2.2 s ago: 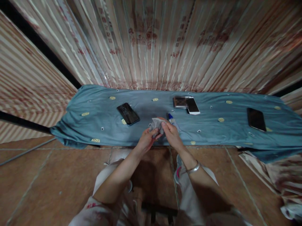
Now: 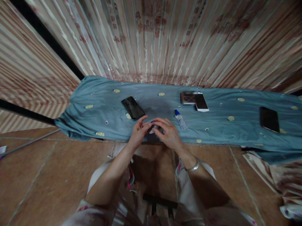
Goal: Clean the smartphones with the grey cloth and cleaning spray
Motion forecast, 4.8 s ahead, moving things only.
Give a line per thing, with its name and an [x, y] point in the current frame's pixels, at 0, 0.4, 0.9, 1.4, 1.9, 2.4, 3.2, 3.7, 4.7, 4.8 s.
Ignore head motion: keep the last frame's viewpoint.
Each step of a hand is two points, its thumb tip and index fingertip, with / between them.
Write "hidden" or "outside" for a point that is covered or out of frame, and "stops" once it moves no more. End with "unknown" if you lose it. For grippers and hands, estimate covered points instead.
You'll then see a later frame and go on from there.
grey cloth: [152, 127] [153, 126] [154, 119] [160, 120] [163, 121] [158, 121] [154, 128] [161, 125] [159, 130] [159, 131]
left hand: [153, 124]/[150, 117] [157, 129]/[149, 112] [159, 125]/[154, 116] [163, 126]/[162, 122] [149, 114]/[148, 114] [150, 113]/[150, 114] [143, 117]/[142, 116] [152, 132]/[151, 121] [146, 130]/[148, 126] [146, 130]/[148, 126]
right hand: [154, 128]/[150, 125] [158, 125]/[153, 124] [159, 123]/[156, 122] [160, 122]/[157, 117] [178, 112]/[174, 119] [169, 115]/[165, 121] [165, 124]/[163, 114] [172, 125]/[170, 117] [174, 125]/[170, 124] [175, 125]/[170, 126]

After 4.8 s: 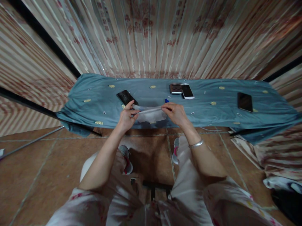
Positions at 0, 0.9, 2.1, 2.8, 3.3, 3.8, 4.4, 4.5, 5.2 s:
grey cloth: [151, 115] [151, 114] [143, 114] [143, 117] [139, 121] [144, 119] [146, 116] [148, 116] [146, 111]
clear spray bottle with blue cap: [168, 102] [168, 102] [168, 102] [168, 102] [168, 102] [168, 102] [168, 102] [169, 105] [164, 107]
left hand: [139, 115]/[140, 112] [140, 108]/[138, 110] [145, 118]/[144, 109] [144, 115]/[143, 109] [132, 112]/[133, 107] [141, 117]/[142, 113] [146, 114]/[144, 112] [147, 114]/[145, 112] [145, 109]/[143, 107]
right hand: [163, 109]/[160, 110] [162, 105]/[164, 108] [148, 116]/[145, 118] [145, 118]/[141, 112] [149, 129]/[148, 129] [145, 116]/[147, 119] [164, 104]/[163, 104] [170, 104]/[169, 102] [162, 102]/[159, 102]

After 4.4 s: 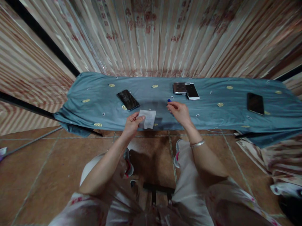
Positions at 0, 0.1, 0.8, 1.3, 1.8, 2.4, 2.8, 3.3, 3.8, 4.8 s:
grey cloth: [147, 119] [150, 119] [148, 113] [149, 113] [150, 113] [150, 113] [150, 113] [151, 113] [151, 114] [140, 105]
clear spray bottle with blue cap: [171, 104] [172, 107] [167, 110] [164, 117] [162, 115] [162, 115] [162, 115] [175, 106] [173, 104] [175, 107]
left hand: [147, 117]/[146, 114] [149, 117]/[147, 114] [146, 111]/[145, 109] [149, 112]/[148, 109] [151, 114]/[149, 110] [151, 114]/[149, 110] [151, 115]/[150, 110] [149, 114]/[148, 109] [149, 113]/[148, 109] [131, 110]/[125, 105]
right hand: [168, 105]/[166, 105] [173, 105]/[172, 103] [165, 104]/[162, 103] [161, 110]/[154, 105] [155, 115]/[153, 109] [156, 114]/[154, 108] [156, 114]/[153, 108] [172, 108]/[177, 97] [169, 104]/[170, 99] [141, 102]/[141, 103]

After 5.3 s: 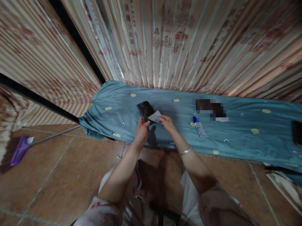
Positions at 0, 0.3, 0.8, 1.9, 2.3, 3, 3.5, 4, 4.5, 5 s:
grey cloth: [156, 117] [156, 119] [161, 125] [175, 126] [178, 120] [163, 127] [170, 122] [174, 119] [169, 125] [175, 119]
cracked black smartphone with blue back: [146, 111] [147, 112] [148, 116] [155, 120] [167, 127] [169, 124] [173, 129] [173, 131] [173, 128] [175, 131]
left hand: [149, 121]/[144, 114] [148, 122]/[144, 117] [146, 124]/[142, 121] [147, 119]/[157, 118] [159, 125]/[169, 126] [164, 127]/[166, 126] [167, 127]/[173, 128] [171, 128]/[175, 130] [169, 127]/[172, 127] [175, 129]/[177, 130]
right hand: [158, 117]/[155, 116] [158, 118]/[156, 120] [162, 122]/[161, 123] [178, 125]/[177, 126] [177, 126]/[174, 125] [168, 136]/[162, 126] [174, 131]/[169, 119] [178, 129]/[172, 117] [173, 133]/[165, 124] [180, 127]/[176, 115]

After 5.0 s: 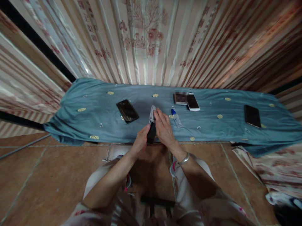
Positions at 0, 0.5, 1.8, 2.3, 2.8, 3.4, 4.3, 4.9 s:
grey cloth: [152, 114] [156, 114] [152, 120] [149, 124] [149, 122] [144, 123] [144, 124] [154, 113]
cracked black smartphone with blue back: [152, 126] [153, 125] [147, 120] [143, 117] [145, 117] [149, 116] [149, 117] [152, 125]
left hand: [152, 124]/[155, 124] [151, 123]/[155, 124] [142, 118]/[148, 121] [137, 116]/[143, 117] [135, 115]/[147, 116] [135, 115]/[148, 119] [136, 118]/[145, 119] [149, 122]/[153, 126]
right hand: [157, 122]/[153, 110] [159, 120]/[156, 109] [153, 125]/[150, 118] [150, 129]/[146, 121] [151, 129]/[148, 120] [148, 134]/[141, 121] [146, 135]/[138, 127] [157, 123]/[152, 111]

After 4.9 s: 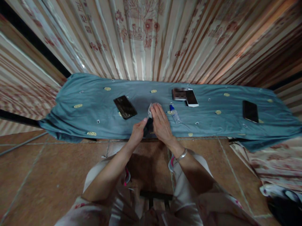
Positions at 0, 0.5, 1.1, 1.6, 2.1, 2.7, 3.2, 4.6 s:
grey cloth: [151, 109] [154, 108] [161, 110] [156, 113] [153, 119] [150, 122] [153, 122] [147, 128]
cracked black smartphone with blue back: [150, 121] [151, 120] [152, 120] [150, 113] [148, 112] [142, 111] [142, 110] [140, 110]
left hand: [147, 118]/[150, 122] [148, 119]/[151, 122] [149, 117]/[153, 122] [145, 113]/[149, 112] [142, 111]/[146, 113] [137, 108]/[144, 111] [137, 107]/[142, 109] [145, 115]/[134, 103]
right hand: [155, 119]/[149, 107] [157, 117]/[155, 104] [159, 114]/[158, 105] [154, 117]/[152, 111] [149, 121]/[148, 116] [147, 126]/[145, 121] [150, 124]/[148, 120] [146, 127]/[145, 127]

